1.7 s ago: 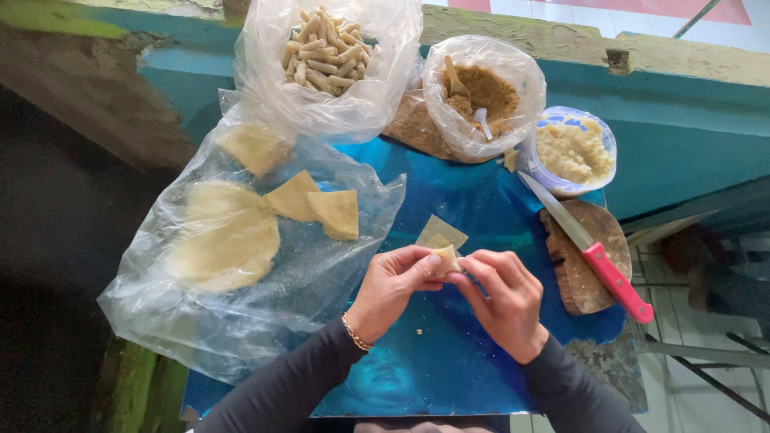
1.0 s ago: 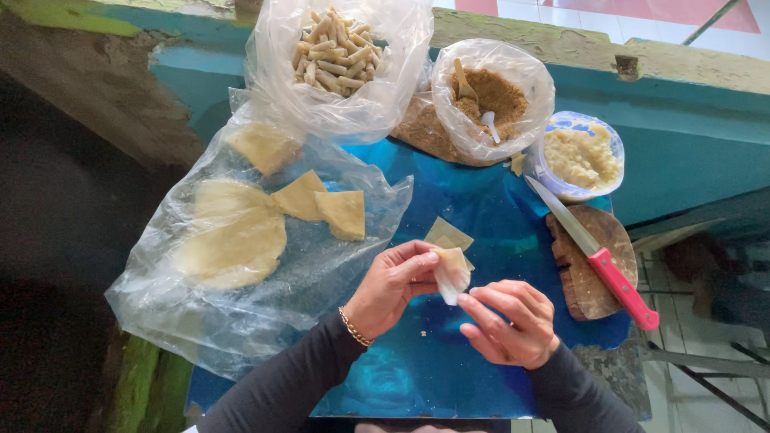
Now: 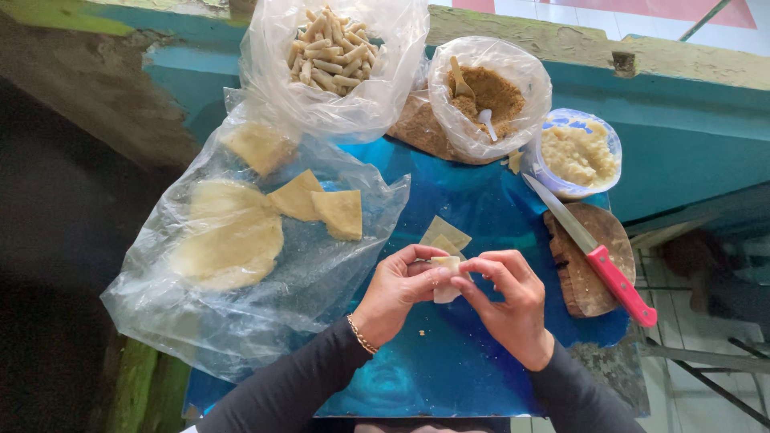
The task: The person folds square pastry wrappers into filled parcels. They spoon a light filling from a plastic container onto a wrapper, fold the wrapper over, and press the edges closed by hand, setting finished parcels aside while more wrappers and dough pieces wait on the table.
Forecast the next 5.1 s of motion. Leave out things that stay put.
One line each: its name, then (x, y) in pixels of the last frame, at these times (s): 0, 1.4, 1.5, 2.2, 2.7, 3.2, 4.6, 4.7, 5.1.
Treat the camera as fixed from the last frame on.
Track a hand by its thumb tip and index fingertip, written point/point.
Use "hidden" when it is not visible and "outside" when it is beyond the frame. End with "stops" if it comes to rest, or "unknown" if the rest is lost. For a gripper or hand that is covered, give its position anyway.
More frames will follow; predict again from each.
small stack of square pastry wrappers: (445, 277) (447, 275) (448, 275) (446, 274) (451, 279) (445, 276) (456, 282) (458, 280) (462, 286)
left hand: (442, 271)/(445, 257) (452, 286)/(452, 245) (453, 286)/(451, 244) (452, 287)/(453, 243) (451, 291)/(459, 247) (450, 292)/(458, 239) (443, 275)/(454, 249) (444, 276)/(456, 260) (447, 278)/(450, 276)

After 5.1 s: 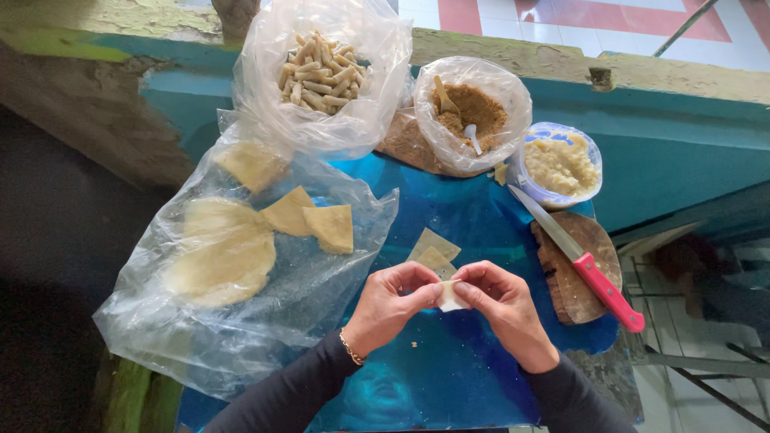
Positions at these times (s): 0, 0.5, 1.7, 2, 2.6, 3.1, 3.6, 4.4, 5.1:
small stack of square pastry wrappers: (451, 296) (452, 297) (445, 292) (446, 290) (441, 283) (450, 304) (456, 298) (448, 294) (443, 299)
left hand: (437, 288)/(440, 286) (438, 293)/(438, 291) (434, 290)/(439, 271) (436, 295)/(444, 282) (429, 278)/(447, 285) (437, 293)/(443, 290) (442, 297)/(436, 282) (439, 289)/(432, 288) (430, 289)/(426, 288)
right hand: (462, 287)/(457, 282) (462, 290)/(457, 283) (456, 295)/(458, 283) (454, 300)/(454, 274) (459, 308)/(446, 291) (455, 292)/(449, 283) (459, 288)/(451, 288) (457, 292)/(445, 286) (448, 297)/(444, 290)

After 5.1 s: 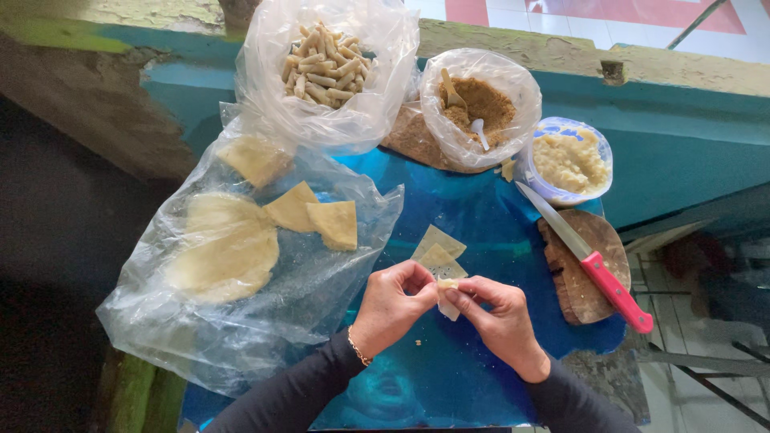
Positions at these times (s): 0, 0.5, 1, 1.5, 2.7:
left hand: (435, 287)/(431, 287) (434, 285)/(435, 290) (445, 292)/(437, 290) (440, 288)/(438, 287) (448, 296)/(445, 288)
right hand: (452, 296)/(449, 288) (461, 291)/(450, 288) stops

